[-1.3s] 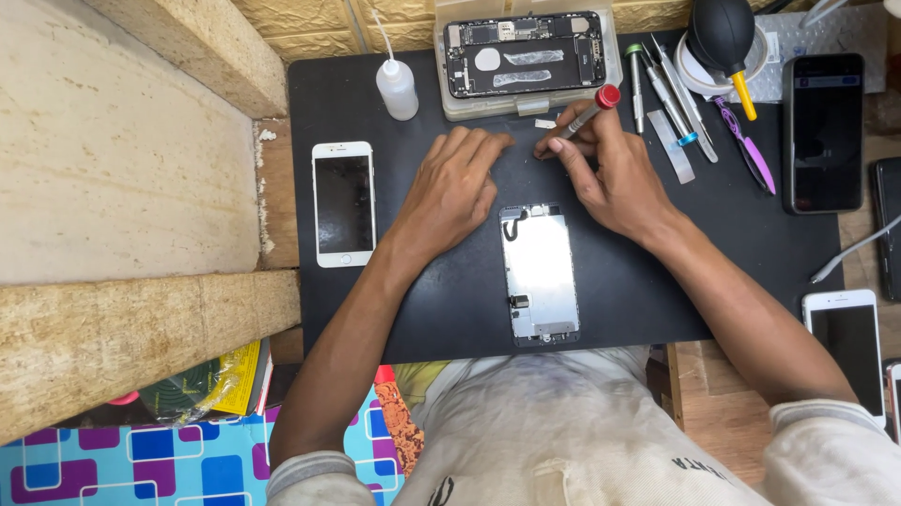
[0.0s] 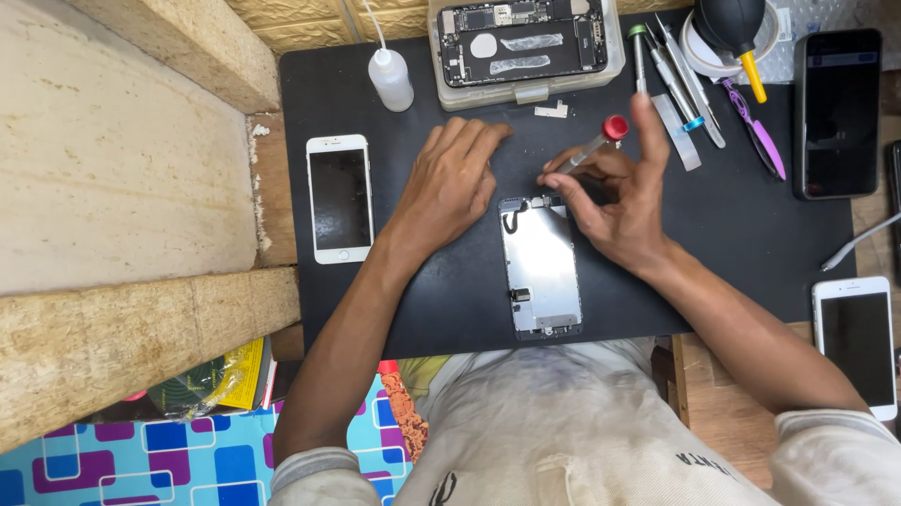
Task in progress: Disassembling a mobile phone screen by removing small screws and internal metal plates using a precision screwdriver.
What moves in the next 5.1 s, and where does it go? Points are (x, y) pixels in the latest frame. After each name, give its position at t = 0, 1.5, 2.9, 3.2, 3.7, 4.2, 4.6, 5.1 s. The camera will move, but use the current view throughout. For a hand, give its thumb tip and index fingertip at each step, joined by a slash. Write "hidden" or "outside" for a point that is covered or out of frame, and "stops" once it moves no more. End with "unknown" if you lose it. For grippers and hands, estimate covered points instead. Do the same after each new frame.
red-capped precision screwdriver: (586, 153) (539, 187) (542, 178) (545, 177) (592, 136) (614, 119) stops
left hand: (479, 168)/(507, 130) (473, 165)/(506, 132) (469, 163)/(506, 132) (473, 163)/(508, 131) (507, 177)/(518, 155) (517, 159)/(520, 156) (515, 145)/(528, 134) (509, 149)/(523, 134)
right hand: (552, 181)/(639, 104) (524, 205)/(548, 154) (533, 192)/(556, 138) (549, 184)/(566, 137) (568, 156)/(650, 89) (588, 138)/(691, 79) stops

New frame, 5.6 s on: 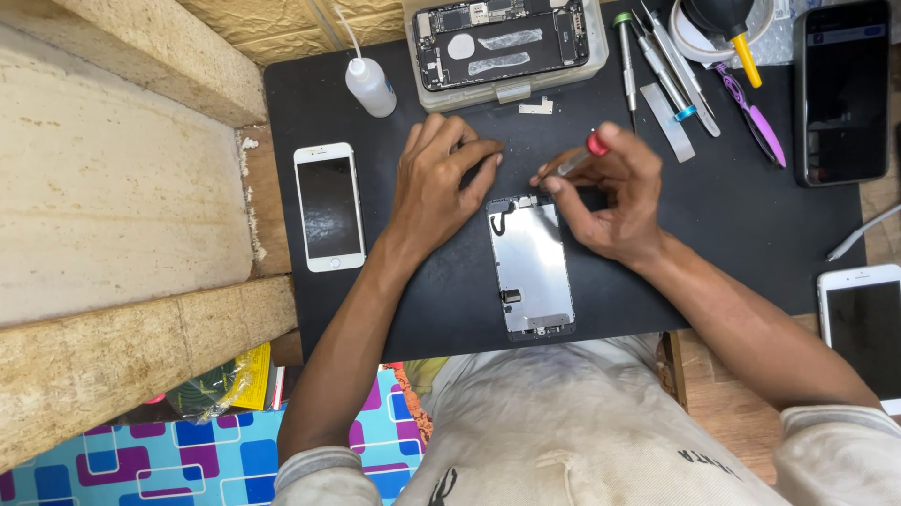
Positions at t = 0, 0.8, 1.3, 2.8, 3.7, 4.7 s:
red-capped precision screwdriver: (573, 163) (564, 169) (556, 176) (552, 175) (567, 155) (566, 162)
right hand: (552, 177)/(613, 115) (549, 181)/(588, 128) (545, 185)/(574, 140) (539, 191)/(569, 131) (546, 184)/(589, 110) (554, 179)/(591, 109)

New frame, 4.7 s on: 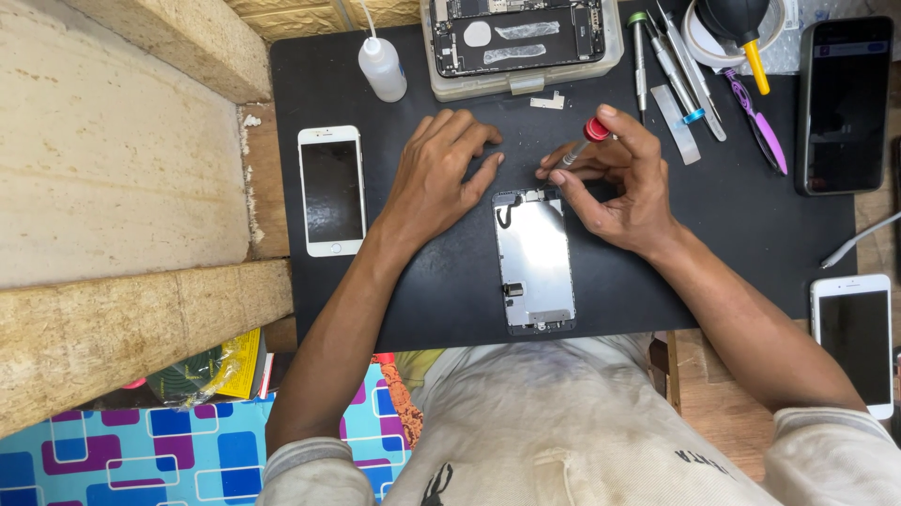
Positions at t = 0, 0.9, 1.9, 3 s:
red-capped precision screwdriver: (576, 153) (568, 161) (573, 116) (633, 78)
right hand: (561, 170)/(606, 100) (561, 174)/(595, 115) (548, 128)/(554, 110) (602, 104)/(612, 63)

